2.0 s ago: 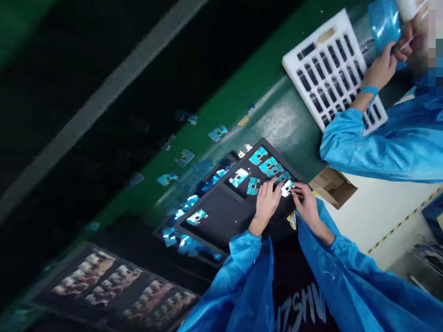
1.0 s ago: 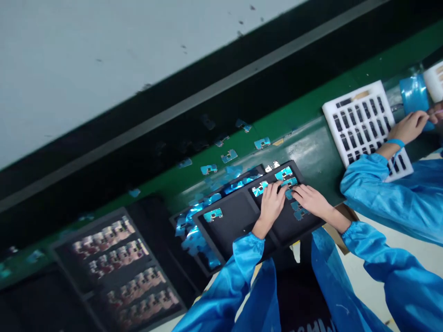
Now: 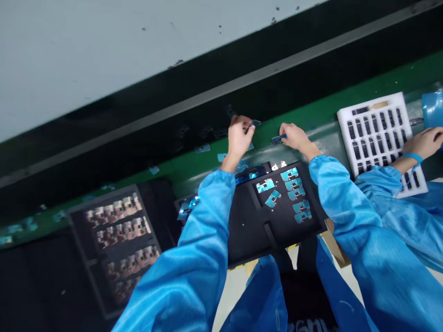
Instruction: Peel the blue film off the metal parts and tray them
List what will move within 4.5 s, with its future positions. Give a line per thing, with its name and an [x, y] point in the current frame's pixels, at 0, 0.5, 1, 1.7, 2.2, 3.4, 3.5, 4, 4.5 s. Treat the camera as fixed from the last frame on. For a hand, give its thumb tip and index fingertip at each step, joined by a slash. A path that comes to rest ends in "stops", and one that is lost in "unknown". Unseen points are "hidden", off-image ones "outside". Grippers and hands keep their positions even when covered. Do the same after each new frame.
blue-filmed metal plate: [278, 139] [294, 178] [276, 194] [279, 185] [280, 179] [281, 184] [283, 187] [281, 202] [280, 207]
blue-filmed metal plate: [255, 123] [275, 193] [267, 184] [261, 185] hidden [271, 197] [271, 197] [271, 188] [268, 192]
blue-filmed metal plate: [273, 198] hidden hidden hidden hidden [285, 209] [285, 210] [277, 212] [277, 212]
left hand: [250, 129]/[250, 126] [270, 203]/[276, 195] [264, 191]/[265, 183] [268, 179]/[268, 187] [268, 181]/[266, 181] [280, 214]/[278, 210] [277, 210]/[275, 205] [267, 198]/[273, 190] [285, 221]/[284, 212]
right hand: [284, 139]/[280, 135] [296, 183]/[300, 181] [286, 201]/[279, 202] [280, 193]/[284, 187] [280, 186]/[285, 181] [284, 187]/[283, 182] [285, 189]/[285, 185] [280, 201]/[283, 197] [275, 200]/[274, 197]

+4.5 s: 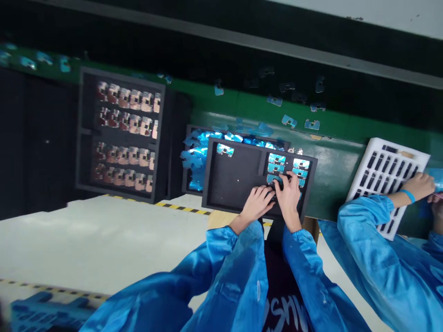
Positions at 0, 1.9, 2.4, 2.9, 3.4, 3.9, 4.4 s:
bunch of blue-filmed metal plates: hidden [290, 106] [298, 104] [308, 100] [277, 208] [275, 220] [271, 218]
bunch of blue-filmed metal plates: hidden [311, 101] [326, 98] [343, 96] [302, 224] [290, 224] [290, 221]
left hand: [273, 202]/[275, 194] [285, 109]/[288, 107] [307, 101]/[307, 96] [307, 108]/[305, 104] [277, 210]/[278, 207] [268, 219]/[270, 224] [263, 218]/[267, 221]
right hand: [278, 180]/[277, 177] [312, 110]/[312, 99] unknown

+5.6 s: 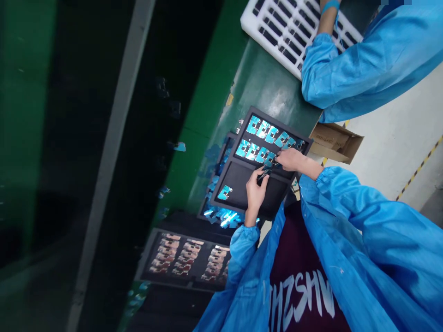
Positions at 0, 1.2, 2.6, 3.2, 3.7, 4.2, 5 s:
bunch of blue-filmed metal plates: [264, 174] [260, 182] [228, 190] [248, 214] [254, 214] [252, 210] [244, 191]
left hand: [267, 176]/[265, 174] [262, 185]/[261, 185] [228, 196]/[226, 194] [243, 224]/[246, 210] [253, 222]/[253, 211] [249, 213]/[243, 212] [246, 193]/[244, 188]
right hand: [284, 162]/[281, 163] [288, 161]/[283, 162] [231, 194]/[227, 187] [228, 202]/[228, 190] unknown

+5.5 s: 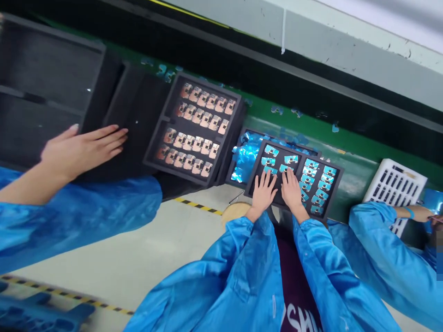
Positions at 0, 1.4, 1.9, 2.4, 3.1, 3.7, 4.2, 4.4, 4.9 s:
blue-filmed metal plate: hidden hidden hidden hidden hidden [290, 178] [288, 177] [286, 180] [279, 190]
blue-filmed metal plate: hidden hidden hidden hidden [271, 180] [271, 178] [269, 181] [267, 191] [262, 188]
left hand: [276, 191]/[276, 177] [341, 139]/[342, 135] [343, 137]/[343, 132] [345, 125]/[344, 123] [271, 181]/[272, 181] [266, 182]/[270, 183] [266, 187]/[271, 187] [265, 194]/[269, 193] [265, 190]/[266, 190]
right hand: [284, 185]/[283, 173] [372, 135]/[373, 131] unknown

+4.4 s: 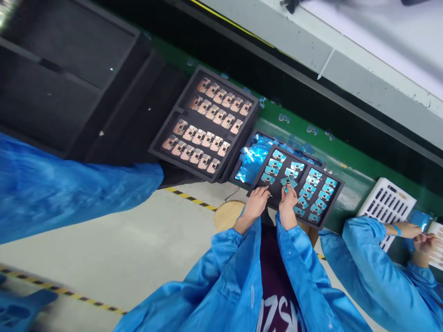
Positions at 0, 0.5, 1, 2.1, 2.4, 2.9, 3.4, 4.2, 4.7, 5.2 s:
blue-filmed metal plate: [288, 184] [281, 193] [283, 186] [285, 183] [285, 183] [285, 183] [285, 183] hidden hidden hidden
blue-filmed metal plate: [268, 192] [263, 189] [266, 179] [265, 181] [264, 180] [264, 177] hidden hidden hidden hidden
bunch of blue-filmed metal plates: hidden hidden hidden hidden hidden [340, 146] [316, 128] [302, 110] [310, 131] [323, 195]
blue-filmed metal plate: hidden hidden hidden hidden hidden hidden [291, 115] [267, 137] [279, 187] [283, 191]
left hand: [266, 195]/[270, 195] [267, 191]/[267, 192] [265, 188]/[270, 186] [276, 192]/[277, 188] [279, 188]/[278, 183] [328, 140]/[333, 136] [295, 119]/[295, 118] [272, 140]/[272, 142] [274, 197]/[278, 202] [279, 200]/[284, 202]
right hand: [290, 182]/[290, 190] [284, 187]/[285, 194] [282, 191]/[284, 187] [294, 177]/[291, 172] [302, 171]/[297, 167] [338, 148]/[342, 144] [319, 125]/[320, 122] [303, 113]/[303, 109] [310, 136]/[313, 133] [321, 196]/[322, 196]

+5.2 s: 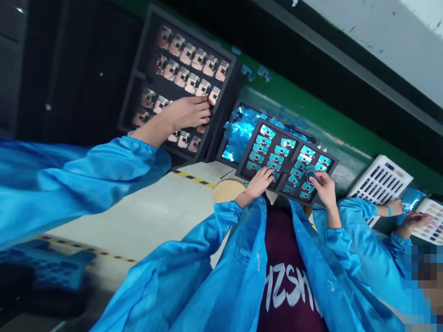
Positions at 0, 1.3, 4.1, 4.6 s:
bunch of blue-filmed metal plates: [314, 176] [269, 181] [287, 191] [287, 188]
blue-filmed metal plate: [273, 172] [256, 170] hidden hidden
left hand: [269, 181]/[274, 183] [252, 175]/[257, 176] unknown
right hand: [311, 177]/[313, 177] [271, 183]/[268, 183] [290, 190]/[289, 186] [290, 190]/[287, 189]

